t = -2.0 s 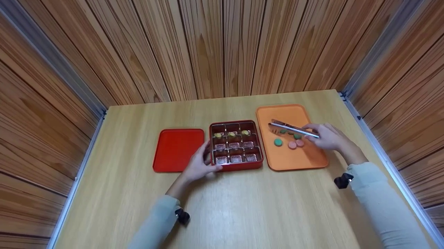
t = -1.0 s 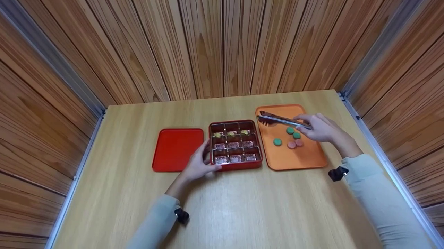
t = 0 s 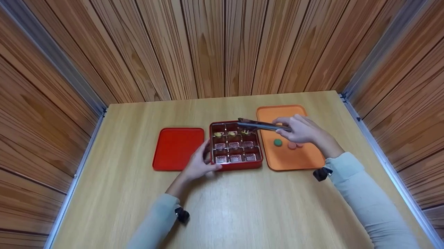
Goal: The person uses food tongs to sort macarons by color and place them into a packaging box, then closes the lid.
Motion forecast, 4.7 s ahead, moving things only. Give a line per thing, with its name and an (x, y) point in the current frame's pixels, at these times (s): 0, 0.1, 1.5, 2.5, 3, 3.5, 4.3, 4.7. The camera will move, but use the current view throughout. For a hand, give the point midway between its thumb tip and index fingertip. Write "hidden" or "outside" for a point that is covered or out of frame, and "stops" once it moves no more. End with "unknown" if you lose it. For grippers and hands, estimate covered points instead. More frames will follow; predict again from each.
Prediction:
metal food tongs: (262, 125) (260, 126) (238, 136) (240, 134) (258, 128) (276, 124) (296, 127) (304, 131)
right hand: (277, 129) (275, 130) (253, 137) (257, 136) (272, 132) (290, 129) (310, 133) (318, 136)

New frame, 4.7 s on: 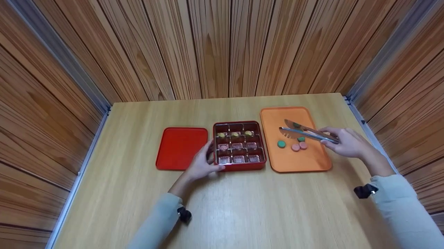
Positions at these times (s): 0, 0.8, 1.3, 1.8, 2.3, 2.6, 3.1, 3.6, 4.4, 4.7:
metal food tongs: (308, 133) (315, 143) (316, 144) (316, 143) (316, 139) (315, 136) (308, 132) (293, 130) (273, 133) (265, 135)
pink macaron: (296, 147) (296, 147) (296, 147) (296, 146) (294, 142) (292, 137) (285, 131) (271, 131) (252, 134) (245, 137)
right hand: (322, 138) (328, 148) (330, 149) (330, 148) (330, 145) (329, 141) (322, 139) (308, 136) (288, 138) (280, 140)

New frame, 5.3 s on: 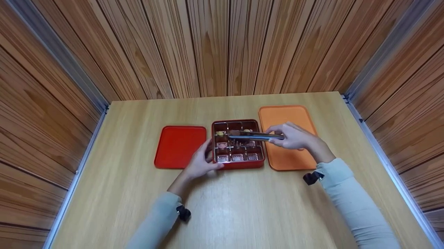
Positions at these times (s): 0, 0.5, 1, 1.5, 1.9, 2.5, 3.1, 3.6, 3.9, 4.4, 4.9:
metal food tongs: (255, 136) (255, 136) (258, 135) (271, 130) (284, 132) (302, 137) (319, 142) (320, 144) (319, 145) (320, 145) (320, 141)
right hand: (271, 139) (272, 139) (273, 139) (285, 136) (297, 138) (316, 142) (333, 148) stops

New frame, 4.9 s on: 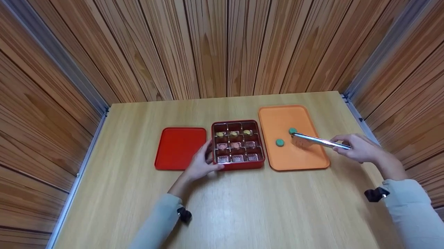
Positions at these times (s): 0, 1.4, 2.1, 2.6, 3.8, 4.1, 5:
metal food tongs: (320, 141) (291, 130) (275, 132) (269, 135) (282, 128) (289, 129) (300, 138)
pink macaron: (299, 140) (271, 130) (256, 135) (250, 139) (250, 145) stops
right hand: (333, 149) (306, 137) (291, 138) (286, 140) (297, 136) (305, 136) (315, 144)

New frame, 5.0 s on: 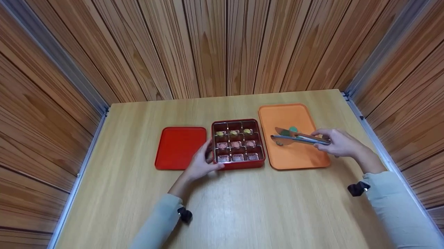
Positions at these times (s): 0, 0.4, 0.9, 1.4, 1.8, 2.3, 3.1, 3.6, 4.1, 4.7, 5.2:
metal food tongs: (300, 137) (300, 138) (301, 139) (301, 136) (298, 133) (291, 130) (267, 134) (257, 138) (246, 144) stops
green macaron: (280, 141) (280, 141) (281, 139) (281, 136) (278, 133) (270, 131) (247, 138) (236, 142) (226, 150) (223, 155) (222, 159)
right hand: (315, 143) (315, 145) (316, 146) (317, 143) (314, 139) (306, 137) (285, 138) (274, 141) (264, 145) stops

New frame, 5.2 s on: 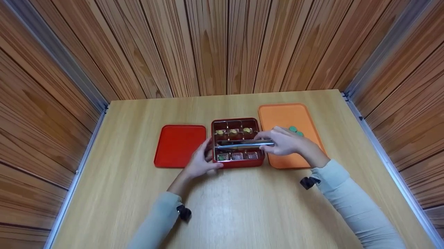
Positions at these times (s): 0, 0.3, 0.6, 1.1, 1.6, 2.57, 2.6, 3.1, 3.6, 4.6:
metal food tongs: (244, 144) (251, 140) (260, 135) (279, 130) (295, 127) (309, 128) (309, 128) (310, 129) (310, 129) (302, 126)
green macaron: (293, 129) (293, 129) (293, 129) (293, 129) (293, 129) (293, 129) (293, 129) (292, 127) (291, 127) (284, 125)
right hand: (262, 145) (268, 143) (277, 139) (295, 136) (310, 133) (322, 135) (322, 135) (323, 137) (323, 138) (317, 133)

